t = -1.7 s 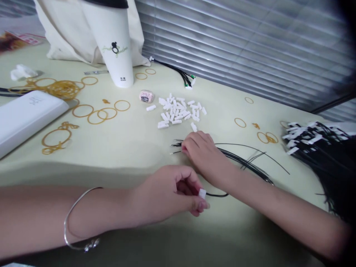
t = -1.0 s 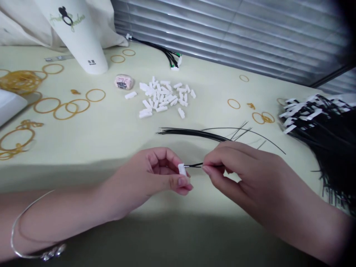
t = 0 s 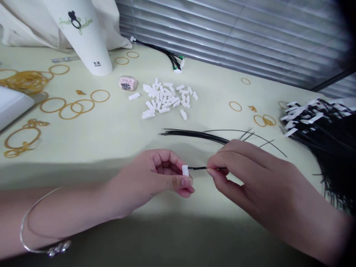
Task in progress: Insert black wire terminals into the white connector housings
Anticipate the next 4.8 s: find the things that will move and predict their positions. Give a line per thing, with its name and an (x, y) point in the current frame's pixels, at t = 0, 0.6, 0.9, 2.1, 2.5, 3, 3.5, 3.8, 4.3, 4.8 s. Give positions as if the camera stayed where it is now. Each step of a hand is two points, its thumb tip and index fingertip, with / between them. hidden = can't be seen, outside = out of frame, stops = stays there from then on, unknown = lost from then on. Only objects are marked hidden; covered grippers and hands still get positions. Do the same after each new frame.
white connector housing: (185, 171) (185, 178) (191, 200) (184, 169) (187, 171) (187, 173) stops
thin black wire: (201, 169) (196, 176) (225, 200) hidden hidden hidden hidden hidden hidden hidden
small bunch of black wires: hidden hidden (181, 134) (211, 177) (204, 184) (203, 185) (202, 186) (200, 186) (201, 187) (196, 187)
left hand: (195, 180)/(185, 173) (197, 189)/(185, 182) (196, 216)/(186, 203) (193, 177)/(182, 170) (196, 179)/(185, 174) (196, 182)/(186, 175) (196, 184)/(184, 178) (197, 185)/(186, 179) (197, 185)/(186, 179) (197, 184)/(184, 177)
right hand: (216, 171)/(214, 176) (208, 176)/(202, 176) (176, 135)/(175, 133) (231, 177)/(232, 180) (220, 190)/(225, 202) (215, 187)/(226, 198) (211, 190)/(219, 203) (213, 190)/(217, 201) (216, 192)/(221, 202) (208, 191)/(213, 204)

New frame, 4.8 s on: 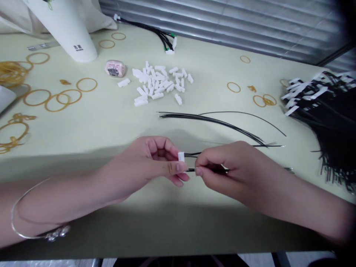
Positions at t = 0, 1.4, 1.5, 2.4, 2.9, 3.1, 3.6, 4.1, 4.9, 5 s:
white connector housing: (181, 158) (179, 156) (179, 156) (182, 164) (184, 168) (183, 169) (182, 164) (182, 154) stops
small bunch of black wires: (192, 170) (214, 170) (212, 171) (216, 179) (218, 185) (214, 184) (214, 176) (203, 173) (212, 177) (212, 178)
small bunch of black wires: hidden hidden hidden hidden hidden (172, 116) (177, 108) (199, 164) (215, 156) (216, 156)
left hand: (191, 165)/(179, 160) (190, 165)/(177, 160) (189, 165)/(176, 160) (193, 214)/(203, 188) (189, 175)/(184, 180) (187, 177)/(187, 173) (191, 171)/(187, 173) (188, 160)/(188, 160) (189, 162)/(190, 162) (188, 163)/(190, 163)
right hand: (204, 172)/(209, 184) (192, 169)/(189, 181) (190, 171)/(187, 183) unknown

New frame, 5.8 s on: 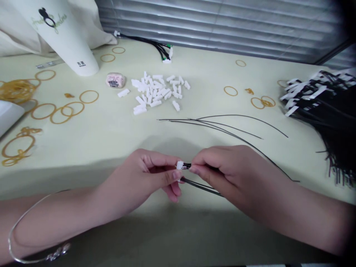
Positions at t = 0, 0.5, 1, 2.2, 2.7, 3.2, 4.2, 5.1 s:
white connector housing: (180, 167) (181, 165) (181, 165) (180, 166) (180, 166) (180, 169) (177, 171) (182, 177)
small bunch of black wires: (207, 188) (196, 180) (196, 181) (194, 180) (195, 180) (198, 185) (189, 183) (197, 184)
small bunch of black wires: (211, 168) (214, 166) (214, 167) (212, 167) (212, 166) (212, 169) (202, 169) (205, 168)
left hand: (185, 175)/(193, 175) (185, 171)/(190, 169) (186, 173)/(190, 173) (186, 174)/(190, 172) (186, 174)/(190, 174) (185, 176)/(187, 178) (189, 178)/(189, 177) (187, 172)/(184, 185)
right hand: (194, 166)/(197, 179) (199, 165)/(202, 177) (203, 165)/(205, 175) (194, 167)/(197, 178) (198, 165)/(199, 174) (194, 166)/(197, 177) (187, 164)/(189, 174) (188, 164)/(192, 175)

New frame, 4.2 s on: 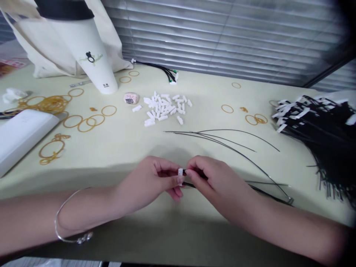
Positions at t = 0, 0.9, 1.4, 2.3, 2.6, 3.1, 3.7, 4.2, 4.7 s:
white connector housing: (180, 175) (184, 179) (183, 174) (181, 164) (181, 166) (180, 167) (186, 176) (179, 163) (180, 164)
small bunch of black wires: (190, 185) (197, 186) (218, 184) hidden hidden hidden hidden hidden hidden
small bunch of black wires: (201, 174) (204, 174) (218, 170) (209, 163) (192, 161) (191, 162) (200, 175) (196, 158) (197, 158)
thin black wire: hidden hidden (210, 135) (212, 130) (213, 169) (208, 171) hidden hidden hidden
thin black wire: hidden hidden hidden hidden (202, 147) (202, 147) (185, 151) (200, 172) (204, 164)
left hand: (190, 180)/(191, 181) (189, 176)/(186, 187) (189, 173)/(186, 177) (184, 166)/(183, 164) (184, 168)/(186, 165) (184, 169)/(185, 167) (190, 181)/(189, 180) (183, 164)/(183, 162) (184, 165)/(184, 161)
right hand: (189, 170)/(191, 179) (190, 169)/(193, 180) (201, 135)/(202, 131) (221, 143)/(212, 140) (201, 172)/(201, 171) (196, 172)/(202, 174) (182, 154)/(181, 151) (218, 166)/(209, 165) (221, 166)/(215, 169)

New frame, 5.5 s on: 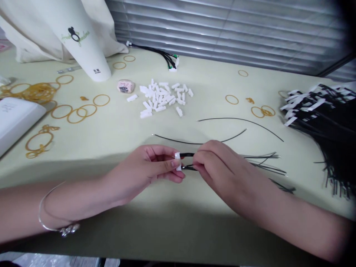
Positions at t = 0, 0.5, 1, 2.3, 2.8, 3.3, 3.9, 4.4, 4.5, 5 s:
white connector housing: (178, 160) (177, 163) (175, 162) (177, 161) (177, 161) (176, 163) (182, 169) hidden hidden hidden
white connector housing: (179, 111) (179, 111) (179, 111) (179, 111) (179, 111) (179, 111) (179, 111) (179, 111) (179, 111) (185, 124)
small bunch of black wires: (187, 154) (188, 156) (186, 157) (190, 155) (190, 155) (191, 156) (226, 165) hidden hidden hidden
thin black wire: (200, 144) (200, 144) (200, 144) (192, 169) (190, 168) (185, 169) hidden hidden hidden hidden
thin black wire: (244, 119) (244, 119) (244, 119) (244, 119) (244, 119) (244, 119) (244, 119) (244, 119) (244, 119) (258, 121)
left hand: (182, 162)/(181, 159) (181, 164)/(181, 162) (181, 165)/(180, 163) (181, 163)/(181, 159) (181, 164)/(182, 161) (180, 164)/(181, 162) (182, 173)/(184, 164) (179, 159)/(180, 148) (181, 170)/(183, 160) (184, 110)/(191, 107)
right hand: (206, 167)/(198, 170) (198, 173)/(194, 172) (196, 177)/(192, 182) (207, 175)/(200, 178) (205, 174)/(201, 179) (196, 183)/(192, 182) (283, 166)/(281, 163) outside (278, 122)/(282, 107) (215, 116)/(215, 119)

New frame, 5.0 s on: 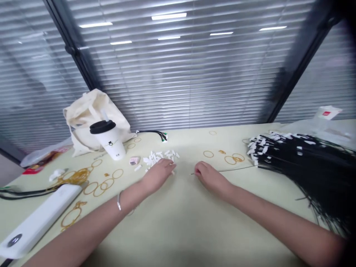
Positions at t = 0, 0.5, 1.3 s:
white connector housing: (174, 182) (180, 197) (179, 198)
thin black wire: (228, 171) (227, 195) (219, 176)
left hand: (171, 173)/(176, 170) (186, 201)/(182, 198) (179, 196)/(184, 189)
right hand: (195, 173)/(196, 174) (191, 194)/(192, 198) (194, 190)/(193, 192)

